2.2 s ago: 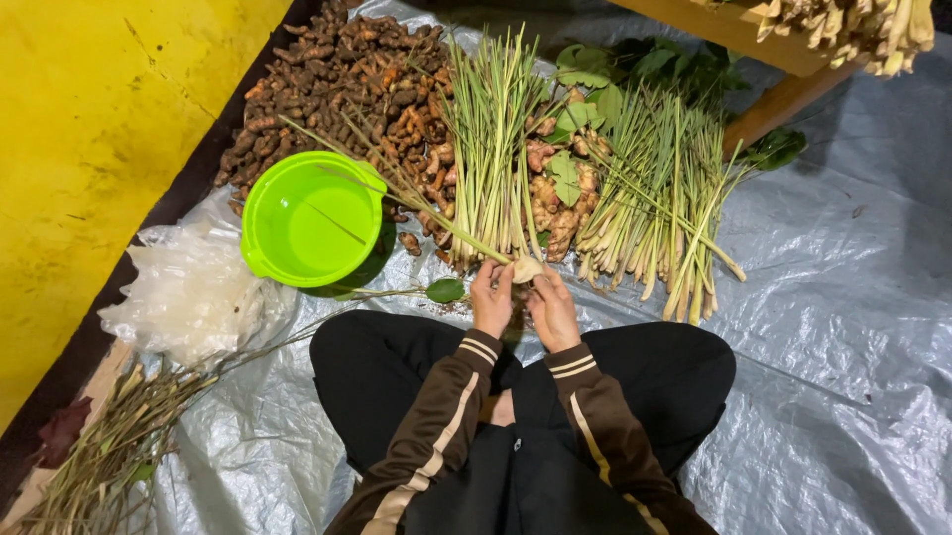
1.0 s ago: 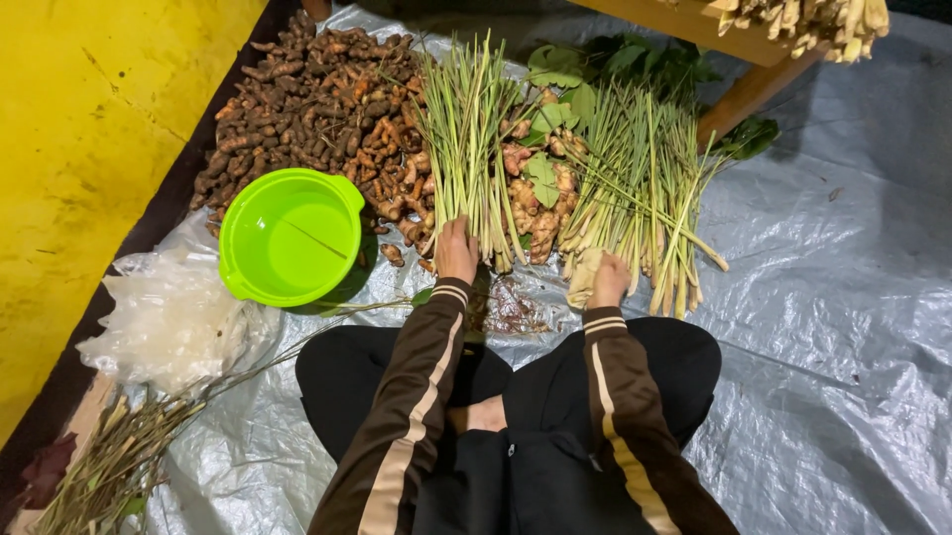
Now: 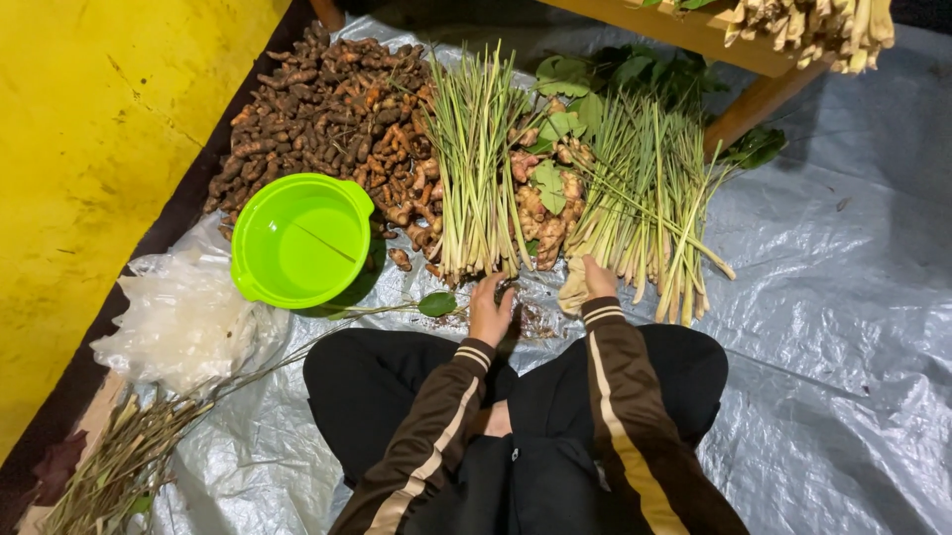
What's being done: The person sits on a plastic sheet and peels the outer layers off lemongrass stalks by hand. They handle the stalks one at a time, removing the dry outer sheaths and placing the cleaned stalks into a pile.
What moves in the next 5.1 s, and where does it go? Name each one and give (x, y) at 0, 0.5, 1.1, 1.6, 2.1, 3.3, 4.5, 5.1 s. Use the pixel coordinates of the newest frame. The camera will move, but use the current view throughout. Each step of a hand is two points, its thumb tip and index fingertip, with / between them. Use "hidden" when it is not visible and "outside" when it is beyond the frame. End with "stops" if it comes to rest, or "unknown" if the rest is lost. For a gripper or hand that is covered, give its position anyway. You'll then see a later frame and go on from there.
beige cloth rag: (574, 288) (510, 341) (523, 296) (510, 298) (573, 249) (504, 306) (600, 286) (572, 287)
lemongrass stalk: (610, 201) (570, 235) (555, 231) (579, 229) (586, 245) (520, 191) (501, 162) (509, 172)
left hand: (514, 290)/(508, 273) (519, 291)/(518, 291) (472, 292)/(487, 288) (500, 289)/(501, 294) (487, 280)/(495, 292) (498, 275)/(508, 271) (516, 251)/(503, 236) (510, 260)/(511, 242)
right hand: (583, 254)/(594, 273) (510, 301)/(509, 307) (535, 286)/(531, 274) (518, 275)/(521, 267) (581, 241)/(590, 231) (498, 304)/(494, 292) (620, 284)/(624, 284) (579, 278)/(595, 277)

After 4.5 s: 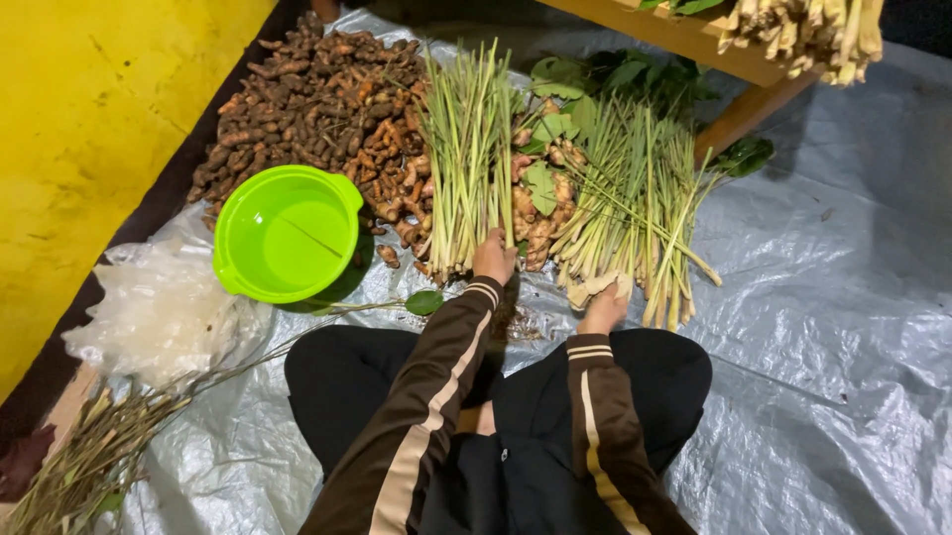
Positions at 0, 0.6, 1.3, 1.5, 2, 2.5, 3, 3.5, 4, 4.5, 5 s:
beige cloth rag: (598, 287) (569, 287) (519, 316) (515, 315) (521, 283) (505, 271) (512, 270) (593, 218) (506, 264) (491, 289) (512, 287)
lemongrass stalk: hidden hidden (583, 226) (577, 229) (571, 230) (559, 219) (561, 220) (578, 229) (556, 215) (518, 197) (430, 203)
left hand: (516, 249)/(504, 234) (509, 259)/(511, 241) (534, 268)/(529, 279) (524, 278)/(529, 280) (502, 287)/(510, 285) (486, 293)/(493, 285) (491, 290)/(499, 282) (490, 296)/(503, 298) (448, 269)/(477, 258) (461, 270)/(480, 258) (493, 273)/(499, 270)
right hand: (617, 285)/(621, 285) (577, 279)/(592, 278) (518, 290)/(521, 291) (515, 297)/(515, 291) (517, 285)/(521, 279) (509, 270)/(519, 264) (508, 266)/(511, 261) (593, 220)/(601, 226) (506, 266)/(509, 261) (492, 296)/(496, 280) (514, 291)/(513, 280)

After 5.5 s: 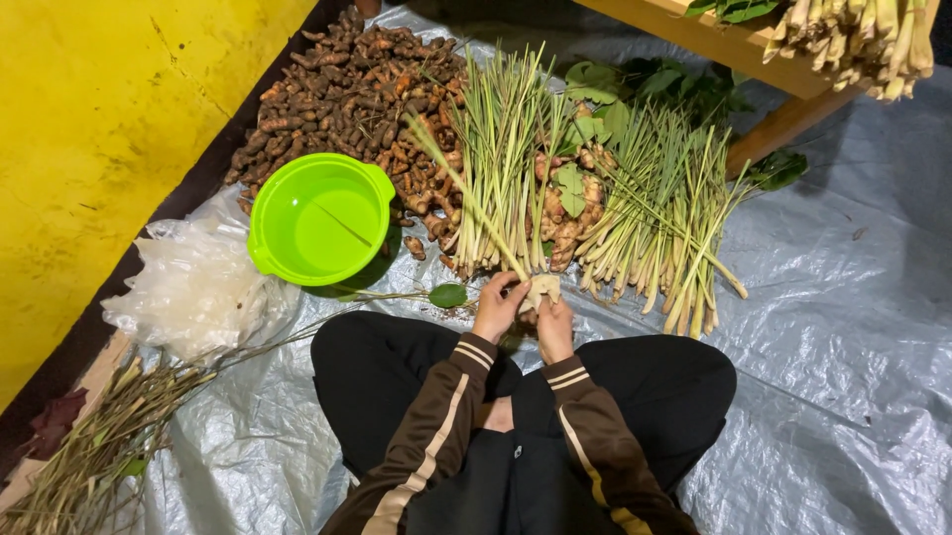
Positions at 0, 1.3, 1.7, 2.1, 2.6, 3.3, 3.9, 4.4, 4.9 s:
beige cloth rag: (541, 291) (613, 281) (630, 288) (633, 290) (613, 288) (616, 287) (579, 278) (497, 287) (490, 292)
lemongrass stalk: (467, 196) (523, 186) (523, 183) (525, 189) hidden hidden hidden hidden hidden
lemongrass stalk: hidden hidden hidden hidden (619, 204) (607, 241) (521, 249) (557, 201) (558, 206)
left hand: (530, 283)/(527, 276) (539, 272)/(524, 273) (527, 270)/(515, 258) (520, 264)/(518, 257) (575, 275)/(574, 267) (543, 304)/(540, 306) (431, 327)/(443, 321) (486, 301)/(493, 296) (484, 305)/(490, 301)
right hand: (544, 291)/(533, 292) (618, 285)/(624, 273) (633, 289)/(639, 283) (631, 290)/(642, 285) (622, 291)/(649, 286) (629, 292)/(644, 289) (610, 278)/(592, 265) (527, 276)/(501, 275) (481, 303)/(487, 286)

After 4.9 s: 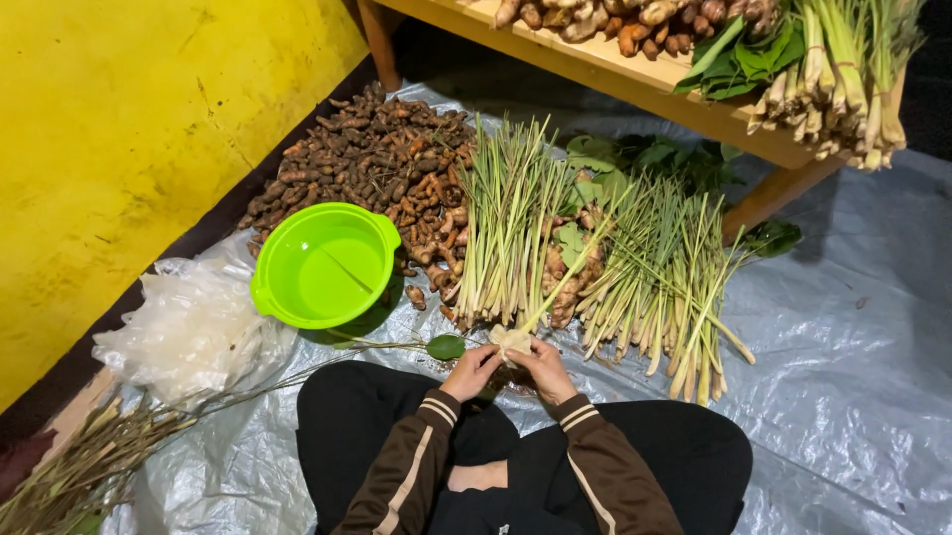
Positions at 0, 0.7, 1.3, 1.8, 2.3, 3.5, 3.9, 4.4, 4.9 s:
beige cloth rag: (512, 342) (597, 305) (513, 338) (510, 353) (497, 361) (528, 324) (524, 329) (591, 312) (535, 347)
lemongrass stalk: (577, 263) (604, 307) (589, 272) (543, 258) (482, 252) (591, 296) (599, 303) (601, 313) (586, 291)
left hand: (505, 354)/(511, 351) (498, 348)/(503, 349) (500, 346)/(506, 356) (494, 339)/(493, 330) (493, 334)/(495, 327) (504, 347)/(511, 340) (505, 351)/(512, 343) (506, 350)/(513, 345) (499, 344)/(507, 337)
right hand: (503, 352)/(508, 336) (599, 307)/(600, 300) (503, 346)/(510, 338) (497, 355)/(507, 344) (490, 361)/(494, 351) (559, 315)/(532, 308) (526, 332)/(527, 327) (606, 309)/(605, 307) (539, 325)/(538, 329)

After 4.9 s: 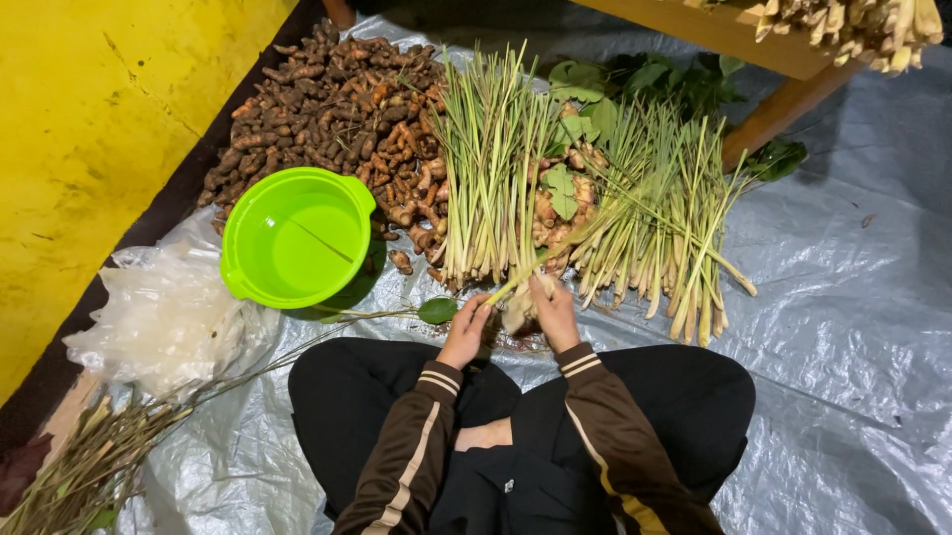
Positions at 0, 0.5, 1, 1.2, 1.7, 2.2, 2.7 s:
beige cloth rag: (524, 305) (509, 323) (528, 281) (559, 271) (576, 279) (504, 342) (514, 286)
lemongrass stalk: (573, 241) (495, 207) (524, 187) (528, 185) (528, 185) hidden hidden
lemongrass stalk: hidden hidden hidden hidden (615, 200) (523, 208) (460, 214)
left hand: (486, 306)/(494, 298) (495, 297)/(494, 283) (492, 298)/(494, 284) (492, 299)/(494, 287) (493, 299)/(496, 287) (495, 300)/(503, 293) (476, 300)/(474, 280)
right hand: (526, 282)/(525, 286) (485, 311)/(490, 304) (519, 269)/(524, 267) (546, 261)/(563, 254) (572, 260)/(599, 254) (472, 334)/(475, 323) (519, 294)/(522, 265)

